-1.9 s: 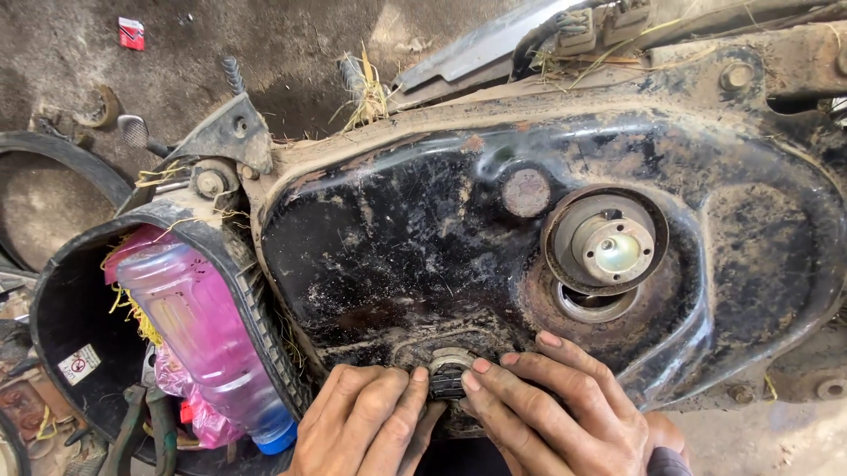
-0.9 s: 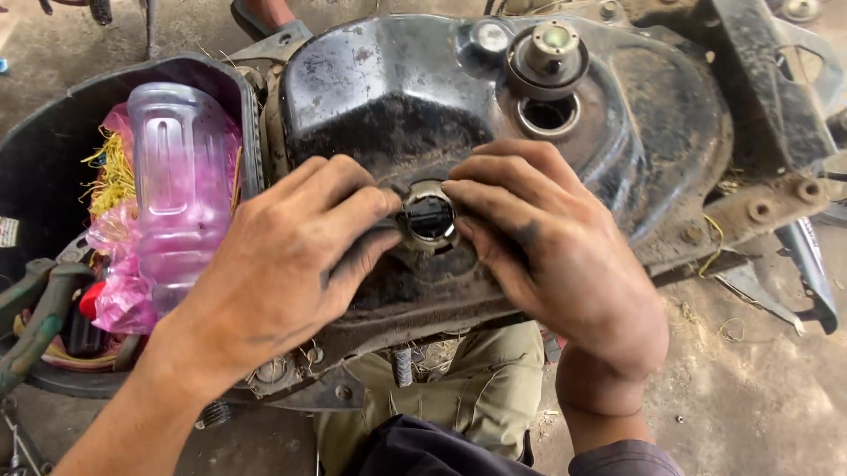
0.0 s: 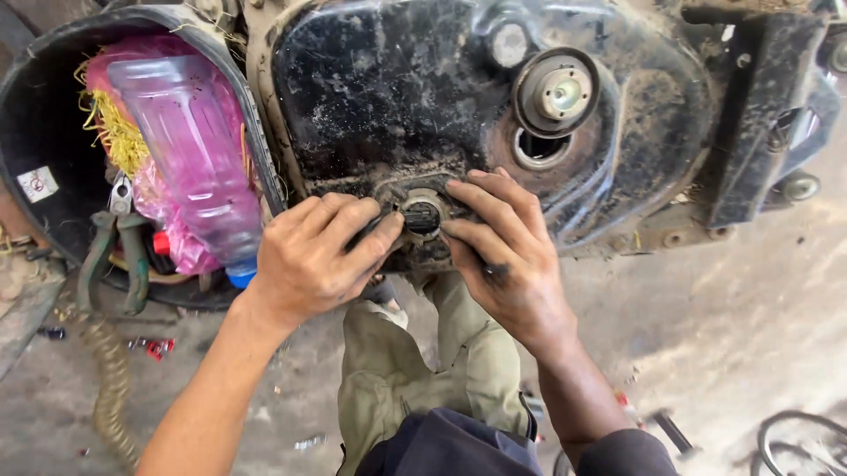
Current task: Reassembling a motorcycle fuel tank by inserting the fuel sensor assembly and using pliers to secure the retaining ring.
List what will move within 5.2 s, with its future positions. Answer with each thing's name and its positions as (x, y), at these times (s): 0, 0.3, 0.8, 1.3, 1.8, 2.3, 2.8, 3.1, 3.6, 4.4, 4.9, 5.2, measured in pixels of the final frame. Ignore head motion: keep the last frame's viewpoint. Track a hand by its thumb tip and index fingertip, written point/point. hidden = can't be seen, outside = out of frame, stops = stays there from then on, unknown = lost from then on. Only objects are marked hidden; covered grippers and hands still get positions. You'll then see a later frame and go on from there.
metal retaining ring: (422, 216) (422, 214) (421, 205) (418, 201) (417, 201) (417, 205) (412, 206) (411, 205) (417, 208) (412, 206) (406, 207) (404, 207)
left hand: (397, 227)/(394, 223) (395, 239)/(395, 223) (393, 227)/(389, 214) (396, 216)/(387, 203) (394, 227)/(392, 212) (401, 225)/(394, 211) (388, 238)/(377, 208) (386, 229)/(388, 213) (393, 219)/(386, 202) (361, 218)/(378, 201) (363, 216)/(365, 202) (364, 216)/(362, 205)
right hand: (446, 234)/(446, 228) (442, 230)/(442, 229) (427, 225)/(438, 203) (427, 217)/(428, 192) (436, 216)/(432, 206) (431, 222)/(433, 218) (419, 231)/(425, 206) (415, 223)/(412, 199) (438, 243)/(435, 232) (440, 239)/(433, 221) (440, 235)/(432, 220) (442, 237)/(437, 226)

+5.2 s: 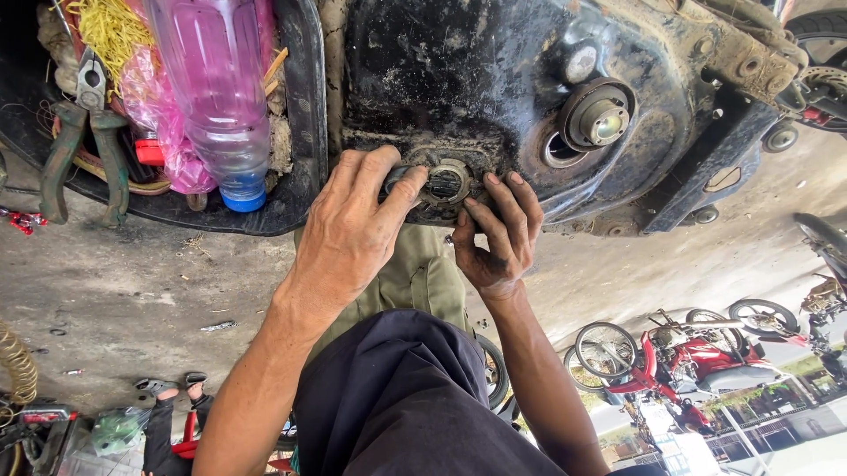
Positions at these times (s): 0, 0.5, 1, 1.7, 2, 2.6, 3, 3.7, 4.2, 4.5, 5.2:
green-handled needle-nose pliers: (89, 116) (89, 116) (89, 116) (89, 116) (89, 116) (89, 116) (89, 116) (89, 116) (89, 116) (91, 143) (95, 209)
round black rubber connector cap with wire: (397, 181) (397, 182) (397, 185) (396, 190) (399, 191) (406, 192) (403, 185) hidden hidden hidden (380, 196)
left hand: (415, 188)/(416, 178) (419, 189)/(419, 177) (429, 192)/(424, 183) (426, 196)/(430, 176) (420, 196)/(430, 181) (431, 196)/(440, 185) (428, 189)/(434, 173) (430, 195)/(425, 192) (443, 194)/(437, 192) (242, 200)/(153, 143) (153, 260)/(43, 215)
right hand: (465, 209)/(465, 200) (463, 208)/(464, 201) (455, 201)/(458, 198) (455, 201)/(461, 198) (457, 201)/(463, 196) (457, 206)/(460, 198) (457, 201)/(470, 190) (463, 192)/(462, 181) (465, 200)/(463, 184) (461, 207)/(470, 180) (400, 199)/(393, 175)

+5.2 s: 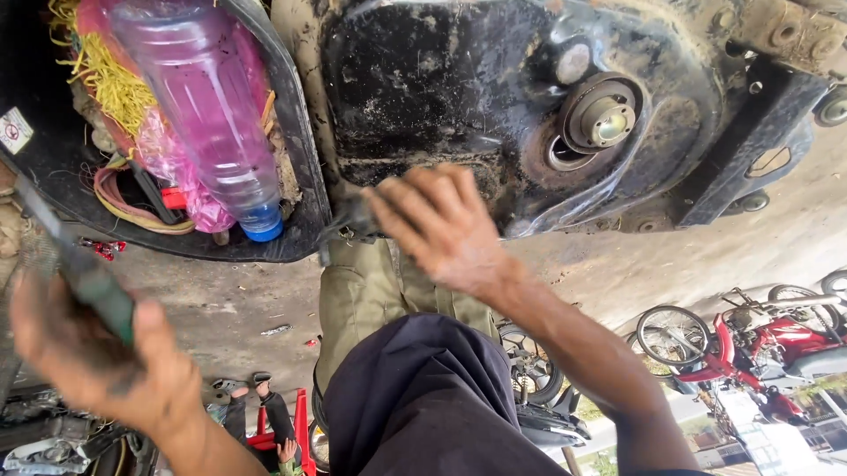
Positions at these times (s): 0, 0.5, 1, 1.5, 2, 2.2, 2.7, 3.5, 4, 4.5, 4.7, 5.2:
green-handled needle-nose pliers: (82, 264) (396, 337) (374, 236) (414, 332) (411, 279) (424, 282) (441, 257) (444, 249) (441, 241) (433, 246) (428, 249) (412, 254)
round black rubber connector cap with wire: (364, 214) (401, 237) (406, 209) (414, 173) (431, 170) stops
left hand: (138, 306)/(34, 278) (405, 388)/(431, 361) (373, 307)/(416, 293) (409, 431)/(468, 409) (423, 348)/(423, 326) (431, 350)/(425, 347) (473, 293)/(436, 294) (432, 274)/(448, 288) (403, 277)/(415, 292) (417, 288)/(433, 291) (411, 283)/(424, 294) (383, 297)/(383, 285)
right hand: (383, 216)/(369, 194) (420, 297)/(430, 228) (499, 263)/(470, 238) (381, 232)/(344, 179) (466, 287)/(439, 250) (437, 298)/(398, 244) (454, 266)/(405, 256) (449, 238)/(396, 252) (478, 218)/(408, 232) (444, 230)/(369, 234) (417, 247)/(377, 269) (400, 245)/(372, 260)

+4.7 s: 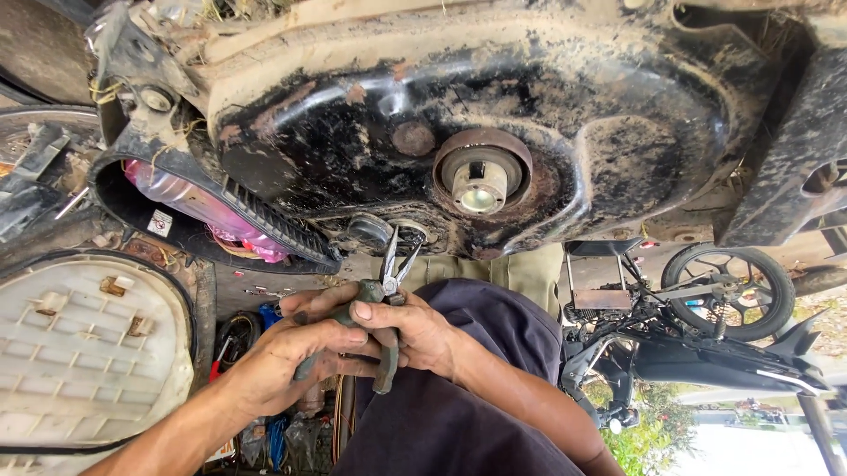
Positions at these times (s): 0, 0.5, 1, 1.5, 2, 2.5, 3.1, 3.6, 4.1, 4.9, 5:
green-handled needle-nose pliers: (384, 295) (382, 293) (392, 292) (389, 293) (381, 308) (369, 306) (383, 304) (384, 300) (382, 290) (395, 313) (389, 310)
left hand: (357, 333)/(389, 331) (352, 336)/(374, 311) (355, 335)/(374, 339) (365, 325)/(372, 334) (350, 321)/(365, 330) (348, 344)/(351, 348) (354, 356)/(401, 332) (346, 337)/(396, 335) (350, 316)/(378, 312) (409, 361)/(423, 312) (410, 357)/(413, 317)
right hand: (353, 307)/(333, 320) (343, 303)/(328, 314) (349, 306)/(332, 313) (338, 306)/(350, 331) (332, 314)/(357, 352) (321, 315)/(358, 314) (353, 321)/(347, 323) (359, 303)/(403, 326) (341, 295)/(382, 313) (371, 329)/(383, 302) (370, 332)/(382, 287)

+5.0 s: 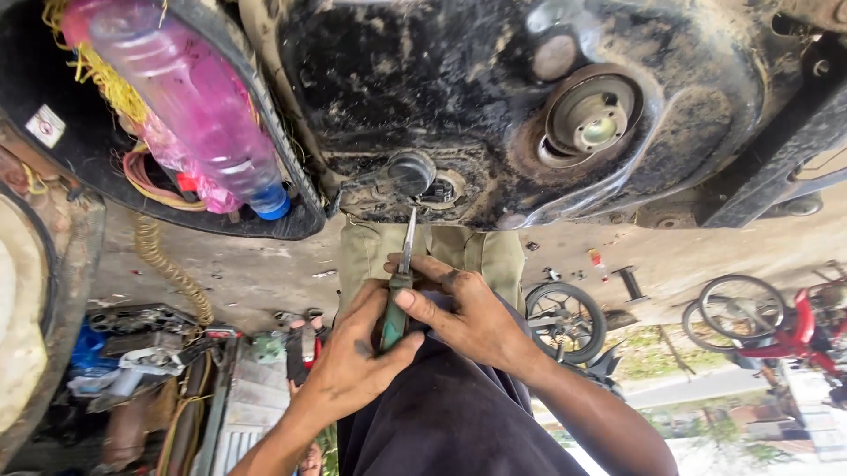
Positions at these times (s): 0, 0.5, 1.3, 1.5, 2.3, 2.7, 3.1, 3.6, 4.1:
green-handled needle-nose pliers: (401, 280) (377, 248) (409, 290) (414, 281) (423, 282) (420, 258) (409, 258) stops
left hand: (419, 331)/(413, 293) (346, 284)/(341, 266) (391, 352)/(395, 304) (450, 347)/(405, 306) (407, 348)/(434, 333) (399, 319)/(448, 310) (381, 326)/(436, 311) (374, 326)/(433, 309) (363, 305)/(430, 299)
right hand: (400, 295)/(390, 257) (369, 273)/(374, 263) (423, 309)/(442, 313) (418, 300)/(408, 302) (434, 299)/(441, 333) (431, 273)/(466, 309) (426, 273)/(454, 312) (428, 275)/(457, 318) (428, 265)/(457, 308)

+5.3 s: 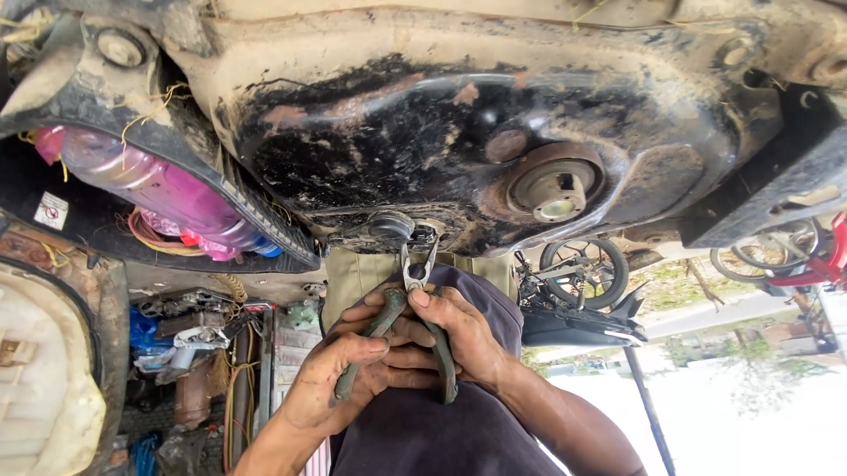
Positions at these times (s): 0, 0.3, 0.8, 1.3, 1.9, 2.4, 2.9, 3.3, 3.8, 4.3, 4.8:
green-handled needle-nose pliers: (413, 292) (416, 295) (408, 313) (396, 367) (359, 249) (357, 246) (224, 280) (200, 293) (307, 362) (348, 295) (304, 319)
metal retaining ring: (423, 233) (423, 233) (423, 233) (423, 233) (409, 242) (408, 242) (407, 238) (379, 268) (421, 293) (404, 272) (403, 256)
round black rubber connector cap with wire: (390, 226) (390, 226) (390, 226) (390, 226) (387, 235) (384, 242) (250, 262) (204, 266) (203, 275) stops
left hand: (382, 345)/(408, 308) (387, 342)/(416, 325) (377, 356)/(414, 368) (383, 431)/(417, 403) (358, 266)/(330, 269) (347, 259)/(316, 251) (258, 300)/(246, 292) (246, 314)/(244, 290) (356, 372)/(323, 344) (373, 300)/(372, 281) (333, 313)/(329, 288)
right hand: (413, 292)/(417, 334) (412, 293)/(387, 325) (399, 302)/(412, 360) (425, 304)/(433, 280) (415, 273)/(407, 256) (431, 263)/(411, 253) (432, 259)/(410, 259) (395, 295)/(381, 292) (421, 330)/(428, 325) (403, 306)/(422, 292) (402, 287)/(391, 270)

